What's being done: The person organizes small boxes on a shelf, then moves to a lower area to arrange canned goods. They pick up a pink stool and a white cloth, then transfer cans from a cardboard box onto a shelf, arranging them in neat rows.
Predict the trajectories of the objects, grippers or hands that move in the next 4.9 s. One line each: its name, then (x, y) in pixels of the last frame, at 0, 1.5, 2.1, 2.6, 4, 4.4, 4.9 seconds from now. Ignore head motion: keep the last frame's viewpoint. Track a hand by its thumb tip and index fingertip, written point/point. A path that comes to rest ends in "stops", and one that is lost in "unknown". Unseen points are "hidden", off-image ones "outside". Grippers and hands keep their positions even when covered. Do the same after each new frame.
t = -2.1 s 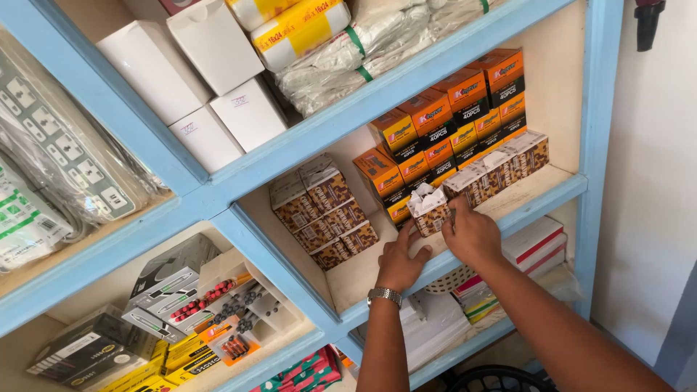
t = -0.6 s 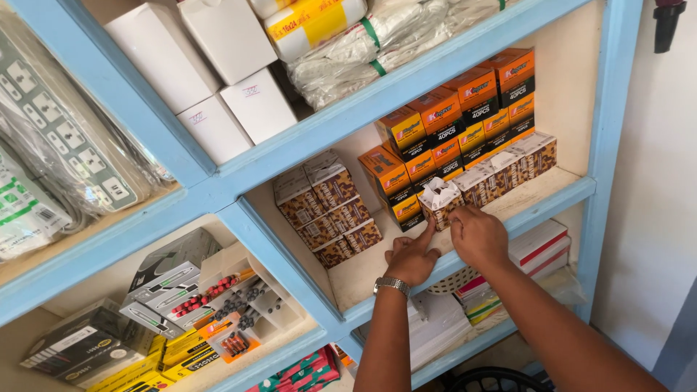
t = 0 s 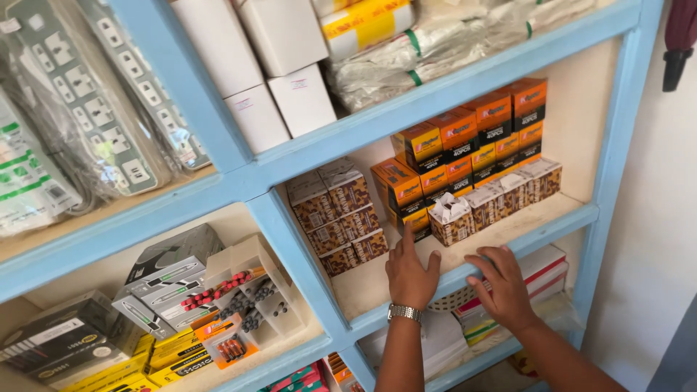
brown camouflage matchbox pack: (347, 192) (347, 192) (345, 190) (355, 184) (401, 211) (424, 241) (427, 252)
left hand: (436, 255)/(405, 223) (369, 215)/(339, 193) (363, 220)/(327, 198) (364, 221)/(343, 193) (385, 230)/(377, 206) (402, 241)/(400, 222) (413, 260)/(408, 238)
right hand: (470, 276)/(469, 258) (371, 202)/(369, 177) (370, 218)/(368, 190) (369, 216)/(378, 181) (424, 236)/(425, 207) (450, 253)/(447, 235) (449, 252)/(453, 250)

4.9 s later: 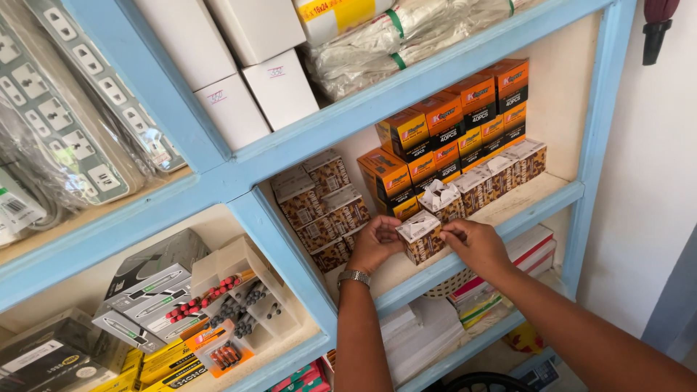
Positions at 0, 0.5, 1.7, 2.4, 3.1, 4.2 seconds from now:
brown camouflage matchbox pack: (420, 236) (419, 232) (416, 228) (415, 230) (413, 228) (402, 225)
left hand: (406, 246)/(400, 225) (415, 254)/(401, 227) (409, 249)/(393, 223) (408, 251)/(392, 224) (407, 241)/(389, 236) (338, 216)/(289, 207)
right hand: (442, 235)/(445, 233) (437, 234)/(445, 235) (444, 235)/(439, 225) (444, 243)/(431, 225) (443, 241)/(435, 229) (422, 236)/(421, 214)

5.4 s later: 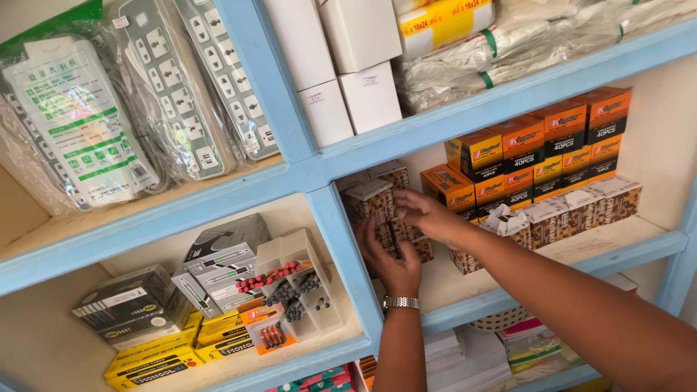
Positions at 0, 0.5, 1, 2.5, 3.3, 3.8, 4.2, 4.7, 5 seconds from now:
brown camouflage matchbox pack: (371, 201) (407, 210) (443, 238) (443, 265) (439, 261) stops
left hand: (399, 238)/(373, 218) (405, 238)/(392, 225) (418, 241)/(419, 243) (424, 254)/(419, 263) (422, 254)/(417, 264) (423, 253)/(418, 263) (427, 251)/(418, 260) (420, 239)/(412, 242) (417, 233)/(401, 219)
right hand: (400, 214)/(393, 192) (435, 225)/(426, 197) (472, 265)/(466, 234) (455, 295)/(456, 286) (448, 296)/(455, 272) (444, 295)/(454, 271) (447, 297)/(469, 266) (458, 290)/(467, 255) (439, 242)/(444, 201)

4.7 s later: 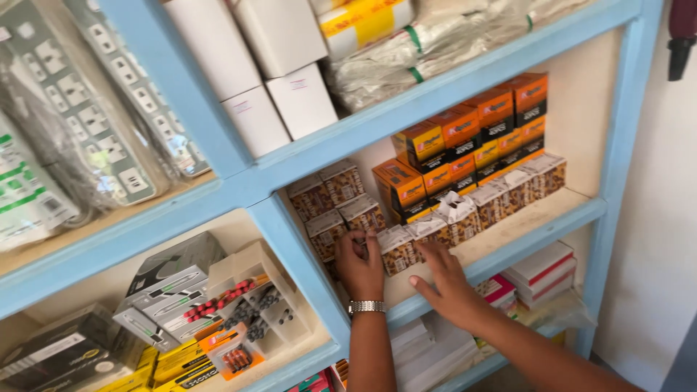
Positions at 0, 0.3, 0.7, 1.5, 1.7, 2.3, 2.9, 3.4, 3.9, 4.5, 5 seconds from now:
brown camouflage matchbox pack: (343, 182) (343, 182) (343, 182) (342, 174) (343, 177) (344, 196) (360, 267) (371, 283) (369, 284) (367, 282) (363, 278)
left hand: (371, 233)/(364, 237) (366, 228)/(348, 216) (364, 210)/(331, 191) (349, 192)/(319, 169) (354, 201)/(322, 171) (361, 232)/(319, 204) (385, 296)/(339, 279) (393, 301)/(345, 287) (393, 301)/(342, 290) (394, 308)/(371, 295) (392, 308)/(369, 291)
right hand: (412, 279)/(417, 242) (388, 234)/(389, 192) (363, 189)/(360, 163) (358, 184)/(359, 165) (359, 183)/(352, 165) (374, 213)/(366, 182) (393, 289)/(383, 253) (399, 297)/(387, 266) (395, 293)/(392, 272) (395, 299)/(387, 288) (393, 301)/(384, 288)

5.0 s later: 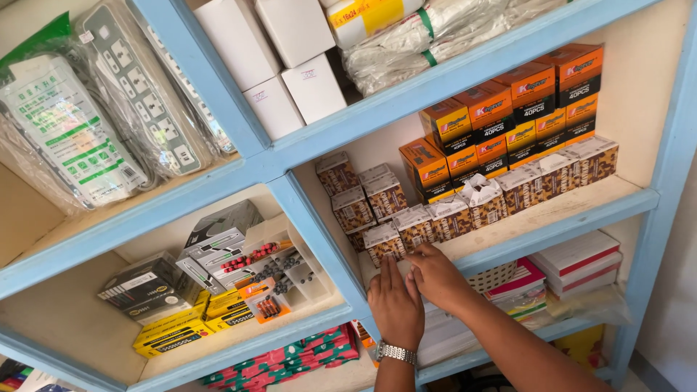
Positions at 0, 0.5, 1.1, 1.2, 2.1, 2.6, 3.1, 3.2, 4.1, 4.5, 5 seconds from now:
left hand: (410, 274)/(390, 257) (406, 274)/(391, 256) (407, 273)/(393, 255) (408, 272)/(393, 252) (407, 275)/(395, 253) (406, 273)/(392, 254) (396, 242)/(367, 217) (398, 234)/(369, 209) (364, 157)/(328, 161) (355, 157)/(323, 156) (355, 169)/(319, 160)
right hand: (413, 269)/(406, 256) (409, 274)/(401, 248) (409, 272)/(404, 243) (410, 273)/(403, 243) (410, 276)/(402, 244) (411, 271)/(402, 245) (414, 264)/(405, 243) (415, 265)/(407, 243) (407, 172)/(389, 154) (378, 152)/(371, 146) (351, 154)/(340, 142)

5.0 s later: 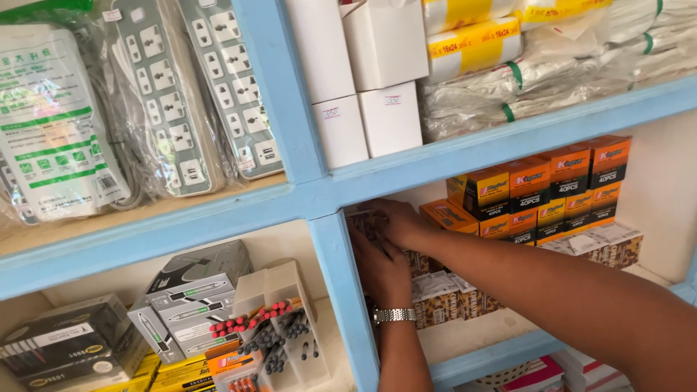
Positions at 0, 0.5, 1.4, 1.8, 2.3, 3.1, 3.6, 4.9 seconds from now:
left hand: (383, 239)/(344, 223) (382, 239)/(345, 224) (391, 233)/(343, 220) (416, 249)/(405, 232) outside outside outside outside
right hand: (375, 221)/(363, 206) (379, 214)/(372, 209) (400, 233)/(380, 200) outside/(568, 372) unknown

